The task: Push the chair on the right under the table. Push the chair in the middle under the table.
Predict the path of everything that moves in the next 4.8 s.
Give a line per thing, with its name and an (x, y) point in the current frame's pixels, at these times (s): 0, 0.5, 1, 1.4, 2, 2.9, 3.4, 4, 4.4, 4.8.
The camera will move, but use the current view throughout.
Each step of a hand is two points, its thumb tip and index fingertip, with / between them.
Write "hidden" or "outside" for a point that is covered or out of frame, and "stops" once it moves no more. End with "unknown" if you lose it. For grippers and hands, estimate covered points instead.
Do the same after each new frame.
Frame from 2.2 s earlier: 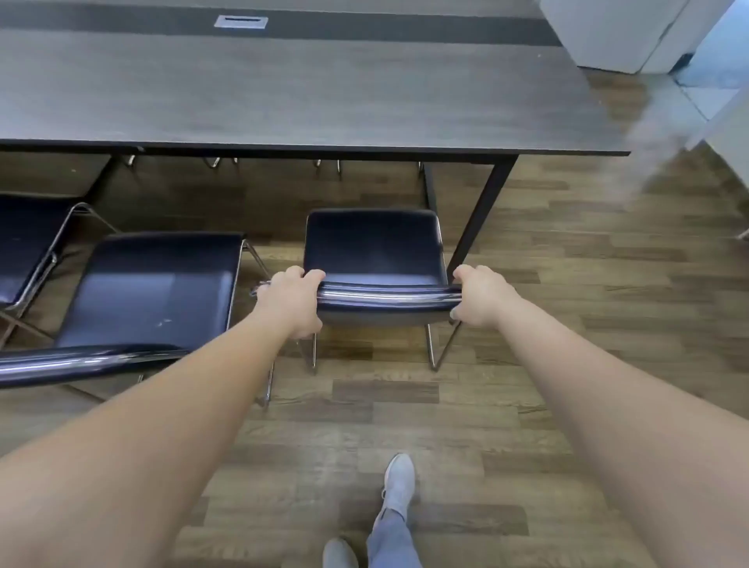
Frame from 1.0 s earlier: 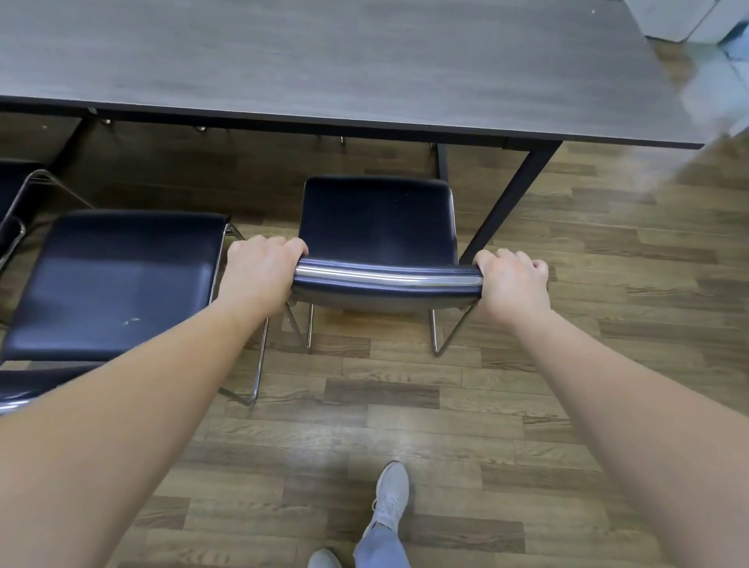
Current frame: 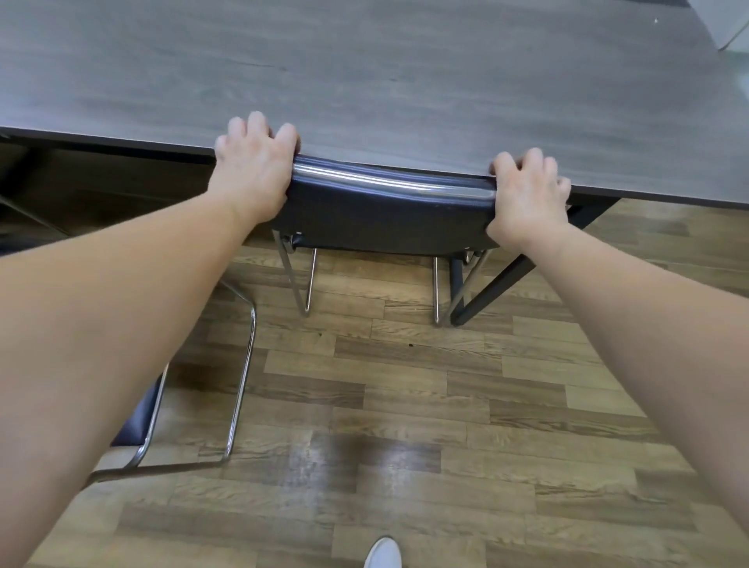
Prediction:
black chair with chrome frame: (386, 217) (387, 211) (416, 220) stops
black chair with chrome frame: (135, 416) (135, 416) (135, 416) (135, 416) (135, 416) outside outside outside (34, 260) (69, 217)
left hand: (271, 187)/(282, 146) (279, 177)/(292, 136) (243, 184)/(251, 171) outside unknown
right hand: (503, 221)/(499, 178) (500, 211)/(497, 167) (396, 181)/(402, 169) outside/(4, 172) unknown

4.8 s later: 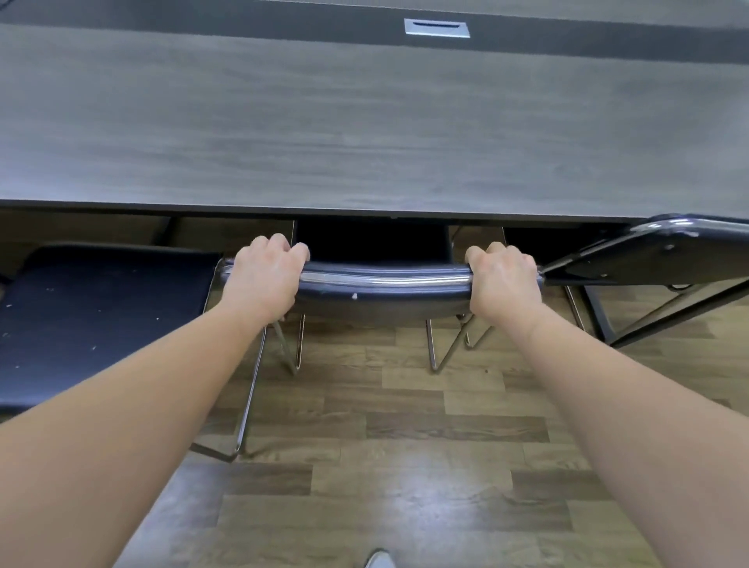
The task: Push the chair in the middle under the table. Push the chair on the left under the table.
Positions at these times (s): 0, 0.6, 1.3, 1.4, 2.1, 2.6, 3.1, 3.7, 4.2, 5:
black chair with chrome frame: (380, 281) (383, 257) (383, 255) (383, 257) (408, 255) stops
black chair with chrome frame: (94, 328) (94, 328) (94, 328) (94, 328) (94, 328) (94, 328) (94, 328) outside outside (42, 304)
left hand: (283, 288)/(296, 260) (290, 235)/(301, 208) (296, 234)/(299, 203) (294, 237)/(294, 202) outside unknown
right hand: (487, 284)/(477, 266) (484, 242)/(471, 212) (480, 241)/(471, 211) (476, 246)/(468, 211) outside unknown

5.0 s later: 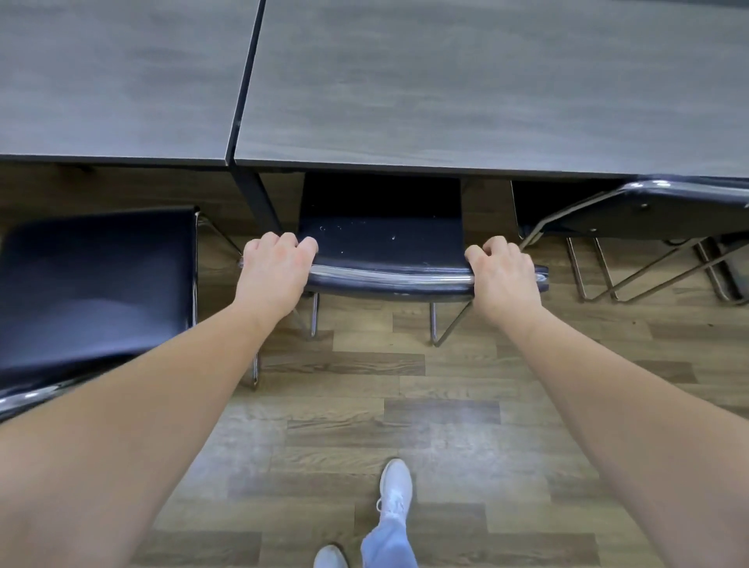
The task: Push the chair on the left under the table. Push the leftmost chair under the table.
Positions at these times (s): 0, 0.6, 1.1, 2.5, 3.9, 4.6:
black chair with chrome frame: (386, 260) (392, 223) (387, 215) (418, 206) stops
black chair with chrome frame: (94, 305) (94, 305) (94, 305) (94, 305) (125, 323) (128, 299)
left hand: (288, 278)/(303, 253) (304, 188)/(316, 161) (314, 193)/(324, 151) outside outside outside
right hand: (490, 282)/(475, 260) (487, 200)/(472, 171) (477, 199)/(467, 162) outside outside/(4, 384) outside

